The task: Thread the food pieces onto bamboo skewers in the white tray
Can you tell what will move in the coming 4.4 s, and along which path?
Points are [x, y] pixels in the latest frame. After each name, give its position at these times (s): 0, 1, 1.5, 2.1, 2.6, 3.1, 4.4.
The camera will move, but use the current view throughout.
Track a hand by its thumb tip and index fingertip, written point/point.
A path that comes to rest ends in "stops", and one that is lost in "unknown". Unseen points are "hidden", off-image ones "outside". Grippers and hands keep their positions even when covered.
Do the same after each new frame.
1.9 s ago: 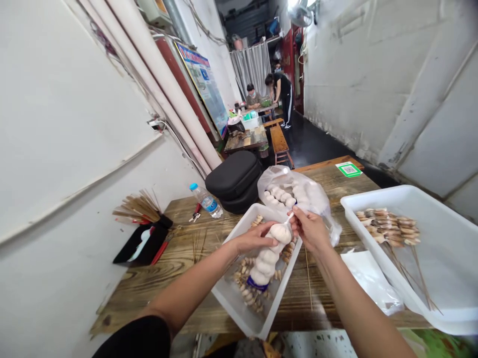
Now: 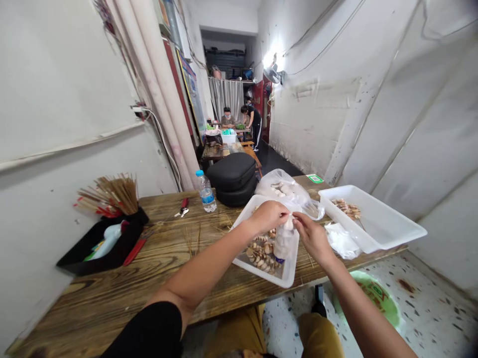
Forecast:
left hand: [289, 216]/[286, 222] [286, 222]/[287, 226] [289, 223]/[283, 227] [289, 229]/[284, 227] [288, 227]/[288, 227] [288, 230]/[291, 230] [288, 228]/[289, 232]
right hand: [294, 222]/[292, 215] [292, 226]/[296, 225] unknown

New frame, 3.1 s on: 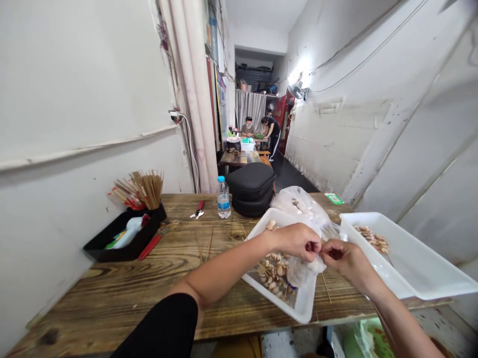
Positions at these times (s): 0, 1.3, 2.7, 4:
left hand: [310, 255]/[314, 257] [311, 253]/[311, 258] [309, 252]/[308, 256] [300, 251]/[303, 255]
right hand: [320, 252]/[320, 258] [320, 253]/[315, 253] [313, 252]/[317, 256] [311, 253]/[306, 255]

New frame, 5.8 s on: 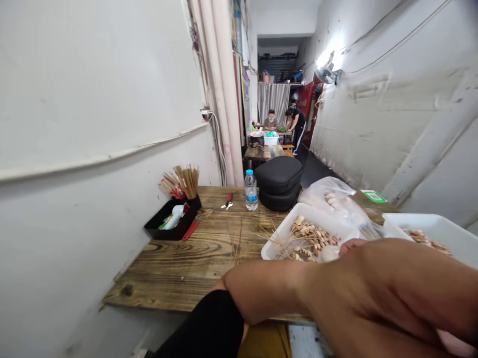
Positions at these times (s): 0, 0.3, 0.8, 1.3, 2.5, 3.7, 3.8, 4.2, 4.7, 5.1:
white mesh garlic sleeve with purple label: [342, 268] [340, 267] [337, 267] [338, 272] [342, 273] [345, 278] [346, 271] [345, 280] [333, 279] [323, 261]

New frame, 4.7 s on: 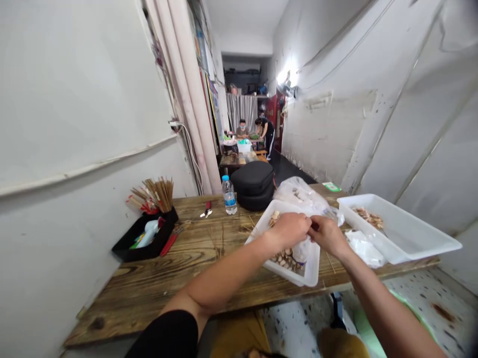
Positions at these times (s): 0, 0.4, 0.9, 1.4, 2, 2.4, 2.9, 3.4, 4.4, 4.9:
white mesh garlic sleeve with purple label: [301, 250] [293, 238] [296, 238] [306, 240] [302, 238] [302, 228] [312, 220] [310, 196] [293, 231] [302, 213]
left hand: [304, 231]/[305, 230] [288, 226]/[290, 225] [293, 222]/[293, 224] [300, 221]/[299, 223] [303, 197]/[293, 205] [282, 186]/[280, 191] [292, 225]/[287, 217] [295, 226]/[291, 221] [298, 215]/[298, 212] [293, 198]/[292, 193]
right hand: [307, 227]/[308, 232] [295, 224]/[293, 226] [300, 222]/[298, 223] [304, 222]/[301, 223] [297, 233]/[292, 221] [289, 228]/[292, 218] [300, 227]/[295, 217] [291, 208]/[293, 212] [290, 211]/[292, 214] [302, 224]/[301, 214]

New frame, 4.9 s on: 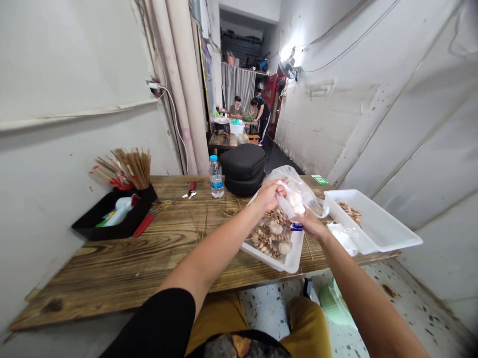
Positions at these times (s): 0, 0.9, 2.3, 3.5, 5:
white mesh garlic sleeve with purple label: [291, 204] [284, 195] [331, 141] [163, 230] [380, 311]
white garlic bulb: hidden hidden [275, 214] [265, 219] [265, 219]
left hand: [284, 188]/[284, 183] [290, 208]/[285, 205] [280, 200]/[282, 202] [169, 218]/[172, 212] unknown
right hand: [290, 215]/[290, 205] [281, 198]/[284, 187] [411, 91]/[377, 112] [291, 228]/[286, 220] [383, 313]/[379, 309]

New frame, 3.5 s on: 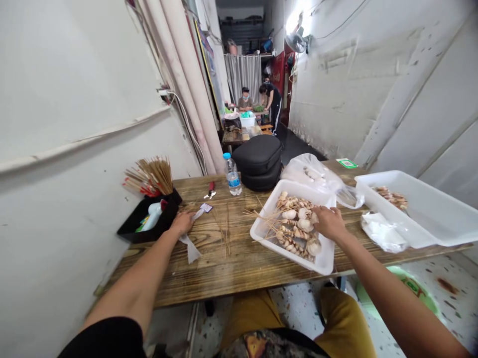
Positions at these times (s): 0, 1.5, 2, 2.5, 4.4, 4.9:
white mesh garlic sleeve with purple label: [191, 231] [444, 316] [432, 305] [420, 292] hidden hidden
white garlic bulb: [289, 214] [289, 214] [289, 214] [289, 214] [301, 204] [301, 200]
right hand: [319, 223]/[314, 214] [450, 319]/[442, 314] unknown

